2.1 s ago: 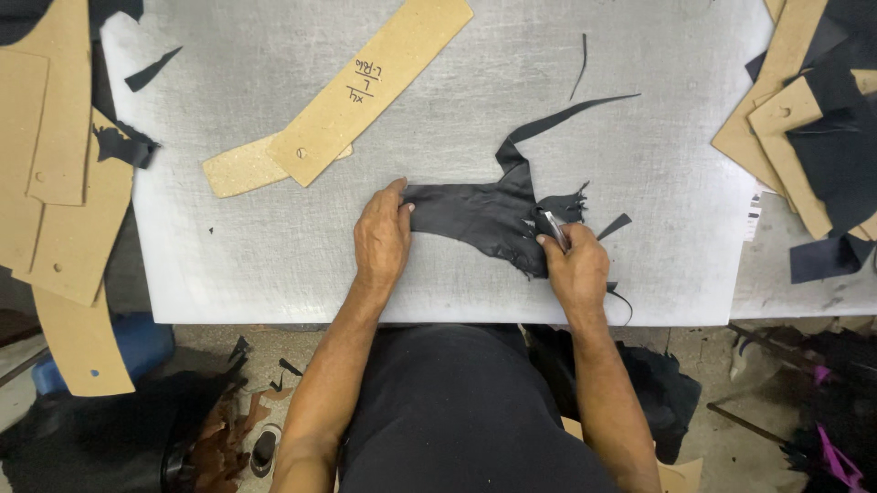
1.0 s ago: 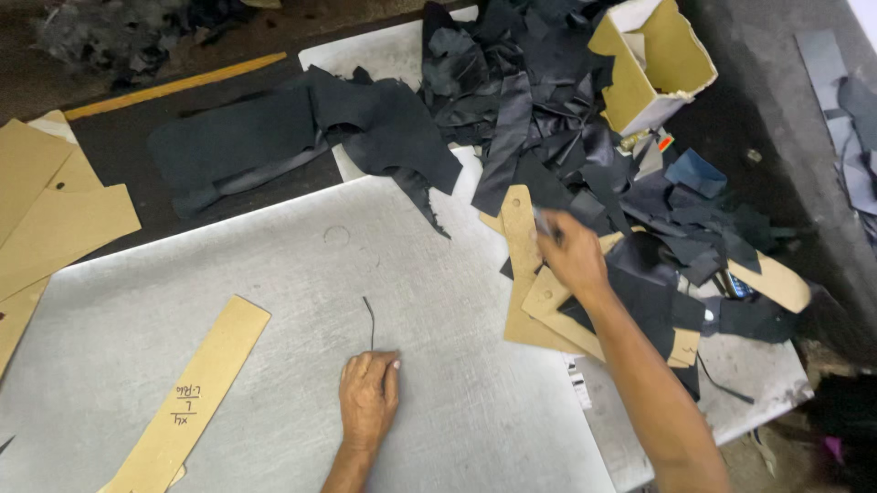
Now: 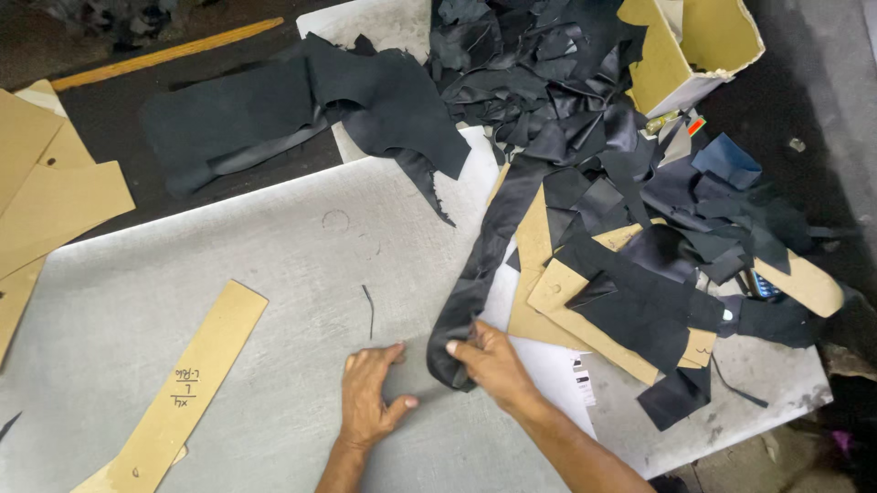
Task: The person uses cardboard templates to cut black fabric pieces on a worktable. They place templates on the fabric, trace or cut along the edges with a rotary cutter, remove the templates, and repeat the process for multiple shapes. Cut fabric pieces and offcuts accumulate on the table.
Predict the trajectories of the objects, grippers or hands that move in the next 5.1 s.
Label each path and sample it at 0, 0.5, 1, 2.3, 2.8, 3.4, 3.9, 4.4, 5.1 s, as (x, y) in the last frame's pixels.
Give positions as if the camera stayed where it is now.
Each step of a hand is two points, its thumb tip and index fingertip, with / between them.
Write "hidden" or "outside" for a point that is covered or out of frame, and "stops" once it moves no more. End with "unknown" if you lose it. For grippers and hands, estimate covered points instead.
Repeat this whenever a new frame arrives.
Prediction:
small metal cutting blade: (512, 245) (507, 282) (488, 246) (581, 204) (688, 37) (530, 362) (479, 446) (446, 420) (383, 402)
long black leather strip: (484, 260) (400, 346) (381, 361) (513, 246) (722, 57) (668, 95) hidden hidden hidden
wrinkled black leather piece: hidden hidden hidden hidden hidden (504, 288) (404, 441) outside (287, 481)
left hand: (420, 385)/(399, 342) (300, 474)/(300, 447) (369, 471)/(325, 413) (449, 302)/(434, 270) (468, 305)/(450, 270) (433, 305)/(428, 283) (347, 432)/(337, 406) outside (283, 477)/(287, 466)
right hand: (448, 340)/(445, 334) (499, 292)/(506, 282) (481, 270)/(497, 271) (570, 205)/(574, 189) (705, 53)/(711, 20) (553, 322)/(531, 313) (465, 451)/(461, 426) (422, 430)/(426, 431) (368, 425)/(392, 422)

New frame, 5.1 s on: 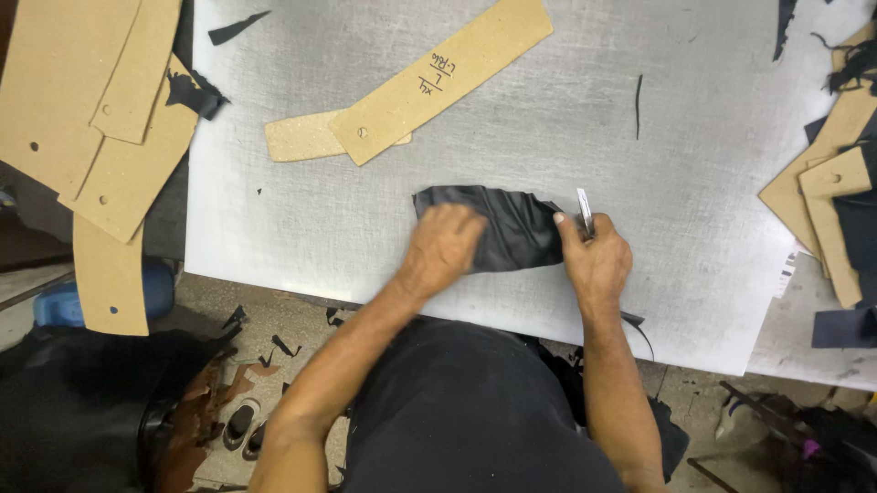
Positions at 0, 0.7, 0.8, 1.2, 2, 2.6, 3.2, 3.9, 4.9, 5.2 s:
small metal cutting blade: (585, 211) (559, 220) (588, 202) (838, 250) (855, 245) (788, 209) (700, 245) (645, 293) (573, 211) (609, 229)
wrinkled black leather piece: (496, 227) (464, 237) (457, 243) (477, 239) (477, 239) (477, 239) (477, 239) (477, 239) (475, 228) (495, 245)
short cardboard template with hole: (832, 219) (832, 219) (832, 219) (832, 219) outside (656, 182) (654, 132) stops
small creased black leather piece: (864, 197) (864, 197) (864, 197) (864, 197) outside (707, 206) (688, 175) stops
shaped black leather panel: outside outside outside outside outside outside (763, 215) (682, 208) stops
curved cardboard template: outside outside outside outside outside outside (864, 311) (738, 264) stops
left hand: (478, 224)/(483, 217) (563, 290)/(559, 217) (570, 293)/(568, 220) (575, 304)/(584, 230) (544, 303)/(548, 237) (453, 277)/(437, 227) (453, 277)/(437, 228) (465, 271)/(454, 216) (446, 274)/(447, 219) (438, 274)/(427, 221)
right hand: (560, 223)/(579, 233) (558, 214)/(562, 205) (598, 205)/(600, 191) (801, 265)/(865, 233) outside (748, 225)/(822, 190) (742, 249)/(765, 226) (647, 281)/(654, 267) (576, 210)/(584, 216) (600, 219)/(614, 220)

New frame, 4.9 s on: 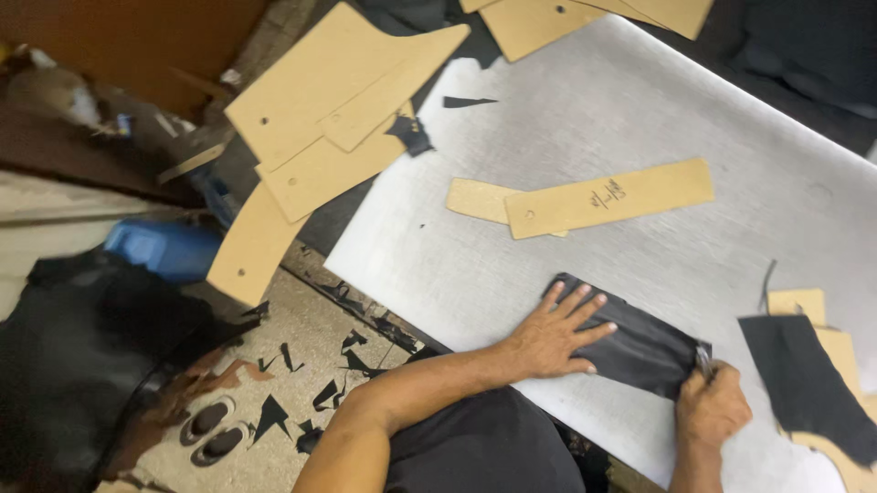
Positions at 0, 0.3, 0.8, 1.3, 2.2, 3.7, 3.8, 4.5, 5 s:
small metal cutting blade: (704, 362) (745, 393) (744, 371) (746, 383) outside hidden hidden outside outside
wrinkled black leather piece: (630, 340) (655, 363) (656, 357) (634, 350) (647, 351) stops
shaped black leather panel: (806, 381) (806, 381) (806, 381) (806, 381) (778, 422) (844, 399) stops
curved cardboard template: (843, 431) (843, 431) (843, 431) (843, 431) outside outside stops
left hand: (597, 369)/(614, 322) (591, 365)/(595, 315) (617, 357)/(629, 341) (654, 396)/(675, 361) (651, 409)/(669, 369) (622, 403)/(625, 363) (612, 402)/(613, 363) (647, 400)/(646, 364) (667, 394)/(675, 358)
right hand: (708, 361)/(714, 370) (738, 380)/(752, 386) (726, 367)/(736, 371) (746, 399)/(766, 390) outside outside outside outside outside

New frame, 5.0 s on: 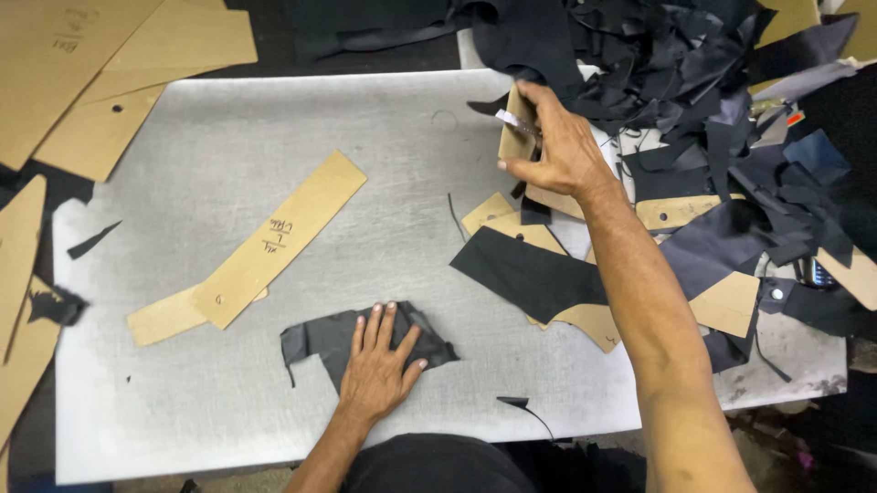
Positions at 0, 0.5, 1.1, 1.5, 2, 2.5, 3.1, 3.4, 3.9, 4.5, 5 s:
small metal cutting blade: (515, 122) (457, 194) (395, 269) (359, 314) (427, 256) (477, 299) (428, 374) (420, 369) (401, 317) (327, 320) (426, 303)
wrinkled black leather piece: (367, 342) (367, 342) (370, 334) (331, 346) stops
rectangular cardboard template: (518, 130) (432, 141) (459, 200) (387, 329) (363, 354) (366, 339) (380, 330) (368, 329) (374, 328) (374, 328) (370, 336)
rectangular black leather piece: (528, 130) (405, 126) (431, 168) (394, 280) (419, 232) (420, 256) stops
narrow rounded cardboard template: (555, 200) (537, 203) (508, 208) (483, 212) stops
left hand: (424, 361)/(414, 325) (423, 359)/(420, 311) (304, 348)/(289, 352) (277, 330)/(262, 321) (386, 409)/(373, 359) (400, 396)/(374, 346) (418, 402)/(393, 348) (405, 388)/(376, 342) (405, 392)/(378, 340) (400, 391)/(371, 341) (363, 357)/(391, 313)
right hand: (505, 171)/(521, 88) (445, 150)/(445, 75) (465, 191)/(459, 132) (375, 322)/(364, 290) (426, 274)/(437, 261) (468, 299)/(472, 297) (435, 378)/(426, 349) (421, 375)/(417, 344) (419, 329)/(405, 310) (363, 326)/(340, 312) (443, 324)/(434, 305)

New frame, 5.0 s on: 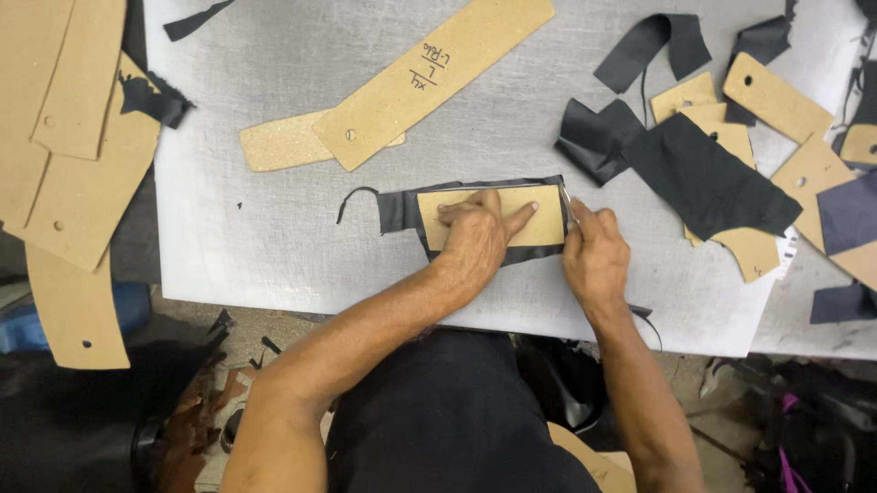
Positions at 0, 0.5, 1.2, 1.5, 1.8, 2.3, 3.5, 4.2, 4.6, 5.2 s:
small metal cutting blade: (566, 200) (565, 275) (428, 274) (455, 256) (449, 253) (520, 259) (448, 248) (596, 182) (468, 253) (573, 300)
wrinkled black leather piece: (482, 219) (482, 219) (482, 219) (482, 219) (482, 219) (482, 219) (482, 219) (482, 219) (503, 219) (588, 243)
rectangular cardboard template: (491, 218) (489, 208) (510, 221) (513, 218) (510, 216) (488, 223) (486, 210) (342, 122) (355, 108) (355, 108)
rectangular black leather piece: (598, 138) (598, 138) (598, 138) (598, 138) (598, 138) (598, 138) (598, 138) (591, 149) (507, 221) (602, 239)
thin black leather trimming: hidden (495, 188) (495, 188) (495, 188) (495, 188) (495, 188) (495, 188) (421, 73) (418, 61) (418, 61)
left hand: (480, 239)/(528, 200) (481, 222)/(511, 202) (479, 201)/(511, 205) (454, 227)/(523, 204) (485, 207)/(523, 199) (438, 257)/(449, 213) (440, 212)/(489, 195) (370, 186)/(353, 147) (426, 196)/(410, 190) (517, 256)/(538, 250)
right hand: (580, 228)/(577, 204) (566, 307)/(570, 287) (431, 282)/(429, 261) (477, 267)/(461, 255) (481, 269)/(462, 256) (525, 258)/(534, 235) (492, 258)/(472, 240) (587, 193)/(605, 181) (476, 265)/(475, 231) (554, 286)/(589, 247)

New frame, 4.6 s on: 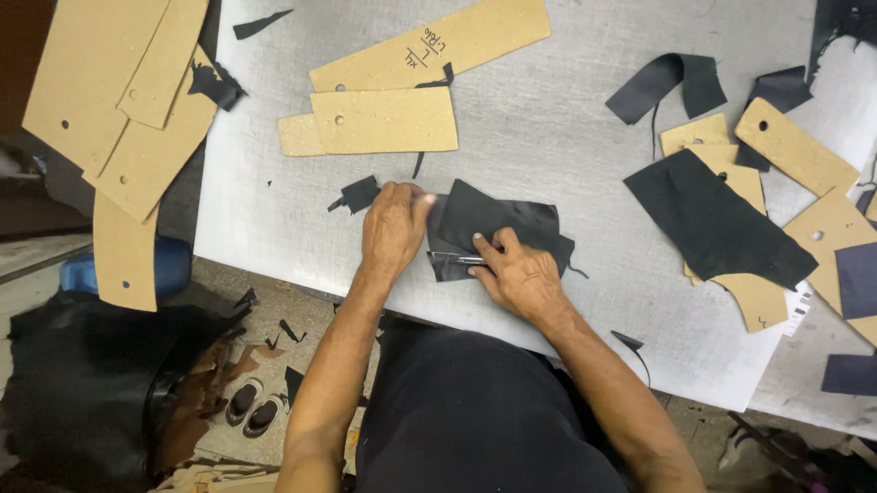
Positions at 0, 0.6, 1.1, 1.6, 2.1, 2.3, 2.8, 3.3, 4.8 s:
small metal cutting blade: (469, 260) (563, 313) (732, 410) (761, 243) (768, 266) (767, 267) (767, 270) (616, 338) hidden
wrinkled black leather piece: (496, 226) (554, 245) (698, 360) outside hidden hidden hidden hidden hidden
rectangular cardboard template: (385, 120) (385, 120) (385, 120) (385, 120) (385, 120) (385, 120) (418, 106) (202, 50) hidden
rectangular black leather piece: (504, 230) (593, 250) (754, 399) outside hidden hidden hidden hidden hidden
long labelled cardboard template: (430, 48) (430, 48) (430, 48) (430, 48) (430, 48) (430, 48) (446, 37) (239, 15) outside
left hand: (432, 202)/(418, 196) (503, 259)/(522, 255) (698, 329)/(749, 338) outside outside (441, 59)/(440, 8) (376, 117)/(366, 42) (228, 39)/(210, 22) (769, 264)/(794, 240)
right hand: (475, 273)/(477, 240) (547, 297)/(582, 260) (716, 399)/(727, 391) (776, 229)/(783, 222) (773, 214)/(782, 208) (756, 204)/(763, 199) (750, 269)/(755, 264) (606, 323)/(615, 318) unknown

